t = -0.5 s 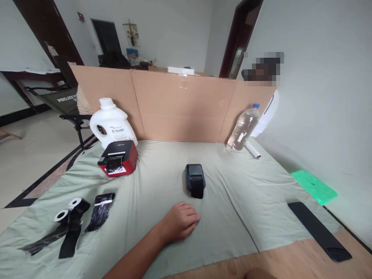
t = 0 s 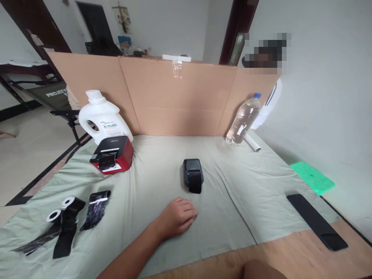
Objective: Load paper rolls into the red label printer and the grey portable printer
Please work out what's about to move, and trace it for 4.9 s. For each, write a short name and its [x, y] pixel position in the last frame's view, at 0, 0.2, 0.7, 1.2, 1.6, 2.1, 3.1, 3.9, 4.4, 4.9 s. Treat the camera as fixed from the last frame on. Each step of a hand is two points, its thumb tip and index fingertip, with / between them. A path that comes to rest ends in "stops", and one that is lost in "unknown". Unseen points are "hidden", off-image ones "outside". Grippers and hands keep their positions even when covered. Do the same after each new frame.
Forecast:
paper roll with matte black strip: [195, 182] [195, 182] [195, 182] [195, 182] [195, 182] [195, 182] [195, 182] [195, 182] [193, 175] [190, 172]
left hand: [191, 217]/[195, 216] [190, 216]/[196, 215] [178, 179]/[182, 177] [177, 177]/[181, 168] [177, 178]/[182, 169] [174, 177]/[181, 169] [176, 174]/[182, 170] [177, 163]/[180, 154] [187, 169]/[188, 166] [183, 168]/[184, 162]

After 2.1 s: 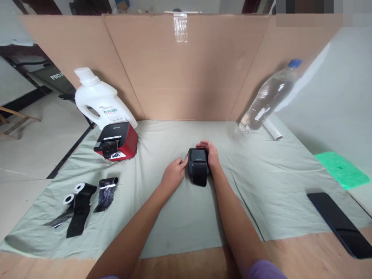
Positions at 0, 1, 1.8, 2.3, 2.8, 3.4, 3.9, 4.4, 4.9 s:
paper roll with matte black strip: [199, 174] [199, 174] [199, 174] [201, 168] [197, 164] [168, 161] [110, 184] [21, 194] [47, 196]
left hand: [181, 166]/[189, 158] [183, 164]/[190, 159] [184, 152]/[188, 141] [195, 159]/[196, 155] [191, 158]/[192, 151] [164, 153]/[163, 148] [119, 175]/[103, 186] [38, 176]/[19, 182] [63, 182]/[46, 186]

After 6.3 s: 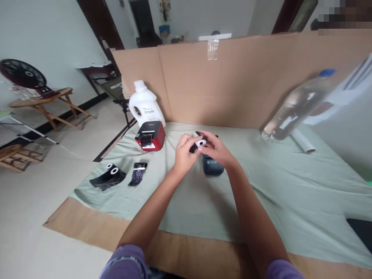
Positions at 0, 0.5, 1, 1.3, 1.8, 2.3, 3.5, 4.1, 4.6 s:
grey portable printer: [213, 164] [213, 164] [213, 164] [213, 164] [213, 164] [210, 157] [209, 162] stops
paper roll with long black strip: [199, 144] [210, 144] [204, 151] [211, 153] [216, 161] [214, 162] [215, 169] stops
left hand: [201, 145]/[202, 139] [210, 151]/[210, 136] [208, 145]/[206, 139] [212, 150]/[206, 145] [221, 169]/[218, 176] [219, 171]/[214, 177] [218, 175]/[217, 184] [208, 166]/[206, 174] [201, 160]/[201, 156]
right hand: [198, 148]/[197, 133] [212, 142]/[214, 137] [207, 144]/[208, 145] [213, 146]/[211, 143] [215, 152]/[211, 149] [214, 146]/[218, 139] [212, 157]/[212, 149] stops

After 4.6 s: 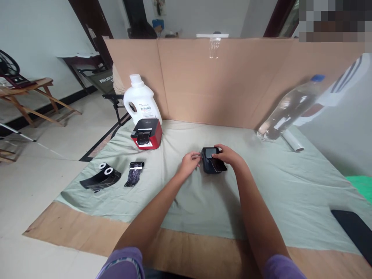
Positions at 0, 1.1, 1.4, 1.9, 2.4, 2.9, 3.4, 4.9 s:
grey portable printer: [212, 160] [209, 160] [206, 159] [218, 159] [276, 152] [279, 153] [279, 153] [283, 156]
red label printer: [148, 133] [148, 133] [148, 133] [148, 133] [148, 133] [148, 133] [148, 133] [161, 132]
paper roll with glossy black strip: [143, 138] [143, 138] [143, 138] [143, 138] [143, 138] [143, 138] [143, 138] [156, 136]
left hand: [200, 159]/[201, 155] [197, 152]/[200, 149] [198, 153]/[199, 152] [200, 154]/[202, 154] [204, 160]/[206, 162] [203, 161]/[207, 162] [202, 161]/[206, 162] [144, 128]/[151, 130]
right hand: [213, 155]/[213, 148] [211, 154]/[214, 148] [206, 156]/[213, 147] [215, 162]/[223, 146] [268, 153]/[290, 140] [272, 152]/[294, 143] [275, 153]/[280, 147] [154, 142]/[166, 124]

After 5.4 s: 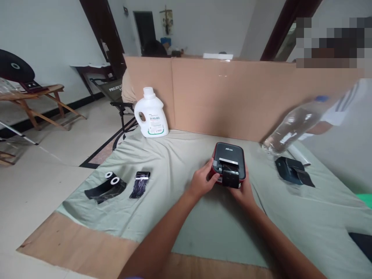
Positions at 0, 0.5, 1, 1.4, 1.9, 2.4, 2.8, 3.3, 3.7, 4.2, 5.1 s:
red label printer: [229, 164] [224, 169] [225, 169] [225, 169] [225, 169] [225, 172] [225, 168] stops
paper roll with glossy black strip: [230, 177] [228, 182] [229, 181] [230, 181] [230, 181] [230, 181] [230, 181] [228, 174] [187, 167] [123, 180] [127, 179]
left hand: [218, 174]/[215, 158] [214, 181]/[210, 164] [214, 180]/[213, 170] [214, 177]/[213, 172] [215, 179]/[214, 170] [216, 167]/[209, 149] [219, 159]/[221, 159] [224, 168]/[226, 166] [187, 155]/[183, 146] [130, 170]/[125, 166] [119, 185]/[117, 181]
right hand: [225, 182]/[242, 161] [223, 188]/[238, 165] [223, 187]/[239, 165] [223, 187]/[239, 164] [223, 187]/[239, 165] [224, 188]/[237, 166] [225, 188]/[237, 168] [225, 189]/[236, 168] stops

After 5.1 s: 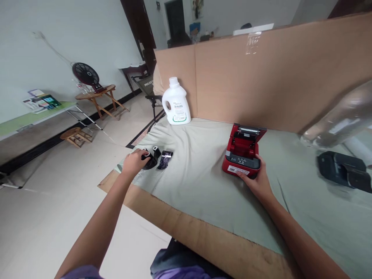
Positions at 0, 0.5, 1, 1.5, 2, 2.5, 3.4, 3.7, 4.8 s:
red label printer: [243, 153] [243, 154] [242, 153] [242, 153] [242, 153] [242, 153] [242, 156] [242, 156] [227, 149]
paper roll with matte black strip: hidden [136, 153] [188, 139] [245, 147] [244, 160] [244, 159] [245, 164] [245, 166] [229, 157]
left hand: [150, 158]/[149, 156] [147, 150]/[145, 153] [191, 136]/[186, 132] [242, 149]/[232, 135] [243, 170]/[236, 166] [242, 169]/[237, 164] [243, 168]/[240, 170] [240, 164]/[236, 166] [217, 145]/[220, 143]
right hand: [238, 172]/[254, 154] [237, 172]/[254, 154] [258, 156]/[264, 142] [250, 138]/[246, 136] [246, 145]/[243, 148] [243, 148]/[240, 148] [262, 136]/[259, 140] [257, 154]/[258, 143] [239, 156]/[241, 144]

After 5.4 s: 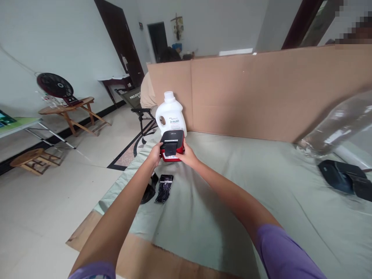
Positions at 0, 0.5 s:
right hand: [172, 154]/[181, 136] [197, 163]/[198, 149]

